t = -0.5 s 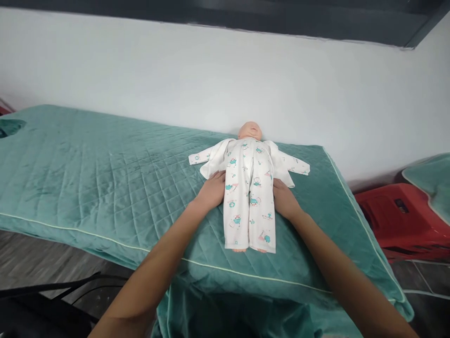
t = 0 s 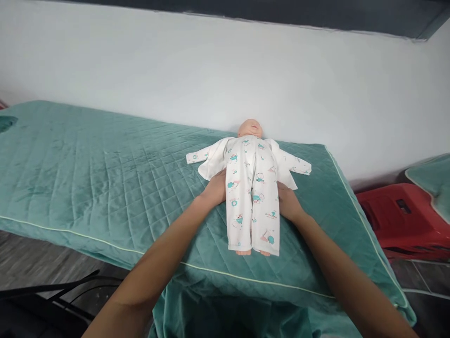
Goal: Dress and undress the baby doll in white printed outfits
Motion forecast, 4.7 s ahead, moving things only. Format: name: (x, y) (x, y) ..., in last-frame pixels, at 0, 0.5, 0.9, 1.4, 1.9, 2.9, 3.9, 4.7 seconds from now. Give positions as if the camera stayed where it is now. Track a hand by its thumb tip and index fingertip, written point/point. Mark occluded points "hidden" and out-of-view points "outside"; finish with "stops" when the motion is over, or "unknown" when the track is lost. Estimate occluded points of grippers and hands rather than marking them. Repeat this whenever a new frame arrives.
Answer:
white printed baby shirt: (249, 149) (249, 151) (248, 152) (249, 154) (251, 153) (249, 166) stops
left hand: (238, 184)/(240, 174) (224, 199)/(232, 196) (225, 193)/(231, 195) (210, 176)/(201, 171) (213, 166)/(214, 167) (250, 136)/(250, 139) (250, 140)/(252, 141) (249, 138)/(249, 138)
right hand: (265, 195)/(258, 192) (267, 199)/(257, 196) (273, 206)/(261, 206) (279, 178)/(286, 176) (286, 168)/(290, 164) (257, 138)/(257, 142) (254, 137)/(251, 135) (250, 140)/(251, 138)

